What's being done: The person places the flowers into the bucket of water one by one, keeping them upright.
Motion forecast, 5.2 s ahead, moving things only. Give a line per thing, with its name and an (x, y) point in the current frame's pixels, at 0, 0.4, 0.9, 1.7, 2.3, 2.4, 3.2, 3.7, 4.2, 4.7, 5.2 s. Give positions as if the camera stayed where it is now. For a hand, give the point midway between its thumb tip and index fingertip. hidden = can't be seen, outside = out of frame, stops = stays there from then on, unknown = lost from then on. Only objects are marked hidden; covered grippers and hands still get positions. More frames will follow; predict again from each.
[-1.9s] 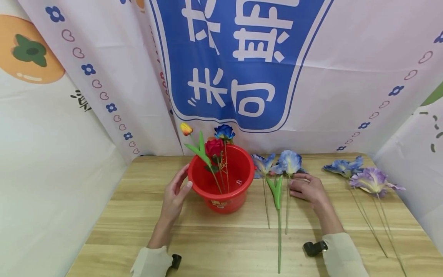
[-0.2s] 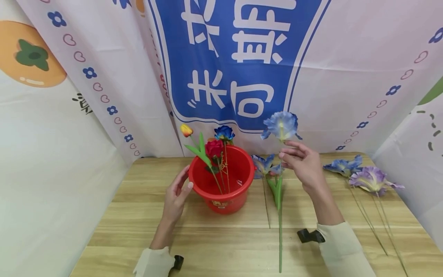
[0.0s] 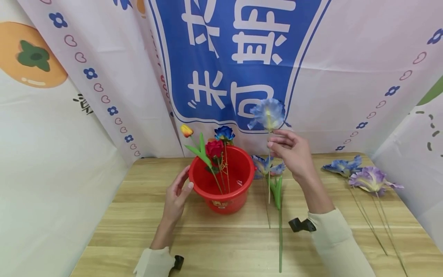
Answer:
blue artificial iris: (269, 127) (250, 116) (227, 112) (204, 133) (208, 143) (208, 143) (202, 148) stops
right hand: (264, 138) (245, 128) (224, 124) (202, 142) (204, 151) (205, 151) (205, 150) (212, 149) (238, 144) (260, 147) (276, 155)

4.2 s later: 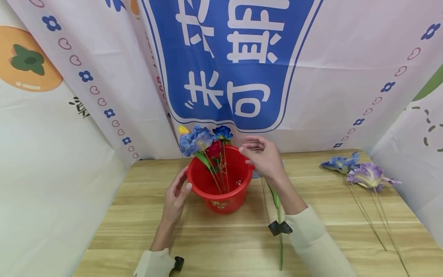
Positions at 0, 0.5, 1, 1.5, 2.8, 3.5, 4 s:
pink artificial tulip: (278, 205) (278, 205) (278, 205) (278, 205) (280, 202) (280, 202) (286, 201)
right hand: (236, 144) (257, 146) (274, 154) (279, 163) (274, 182) (272, 187) (276, 183)

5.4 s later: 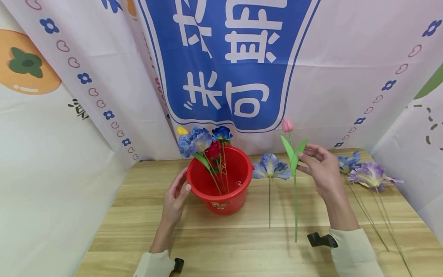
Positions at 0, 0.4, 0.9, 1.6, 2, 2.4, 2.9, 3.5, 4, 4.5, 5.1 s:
pink artificial tulip: (294, 172) (285, 157) (269, 141) (247, 126) (237, 127) (238, 144) (239, 153) (233, 160) stops
right hand: (293, 150) (285, 133) (269, 115) (248, 100) (238, 104) (236, 124) (237, 135) (244, 141) (262, 150) (268, 161) (268, 170)

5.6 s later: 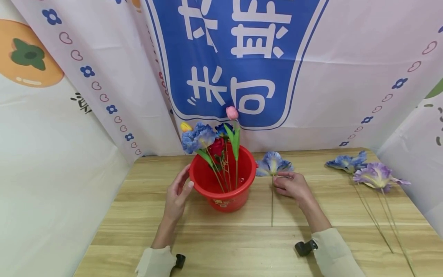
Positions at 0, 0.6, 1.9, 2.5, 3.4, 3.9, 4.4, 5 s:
blue artificial iris: (273, 172) (274, 172) (281, 135) (260, 112) (225, 107) (218, 125) (220, 135) (219, 137)
right hand: (269, 176) (268, 178) (275, 146) (255, 123) (220, 118) (213, 135) (213, 147) (214, 149)

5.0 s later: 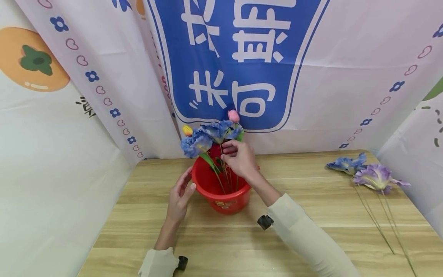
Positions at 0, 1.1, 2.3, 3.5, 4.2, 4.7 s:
blue artificial iris: (350, 171) (350, 171) (350, 171) (350, 171) (349, 171) (340, 169)
right hand: (215, 151) (255, 154) (322, 171) (357, 188) (347, 194) (339, 191)

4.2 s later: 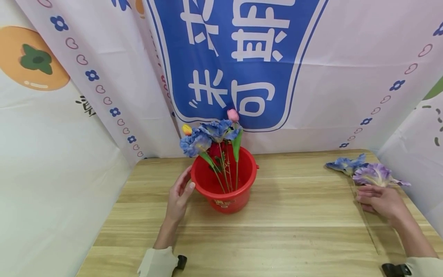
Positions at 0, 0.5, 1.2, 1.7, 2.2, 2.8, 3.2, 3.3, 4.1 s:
blue artificial iris: (348, 171) (339, 168) (323, 152) (309, 140) (296, 133) (276, 120) (267, 105) (262, 101) (246, 94)
right hand: (347, 194) (338, 191) (318, 175) (304, 167) (290, 162) (270, 150) (257, 138) (253, 135) (236, 127)

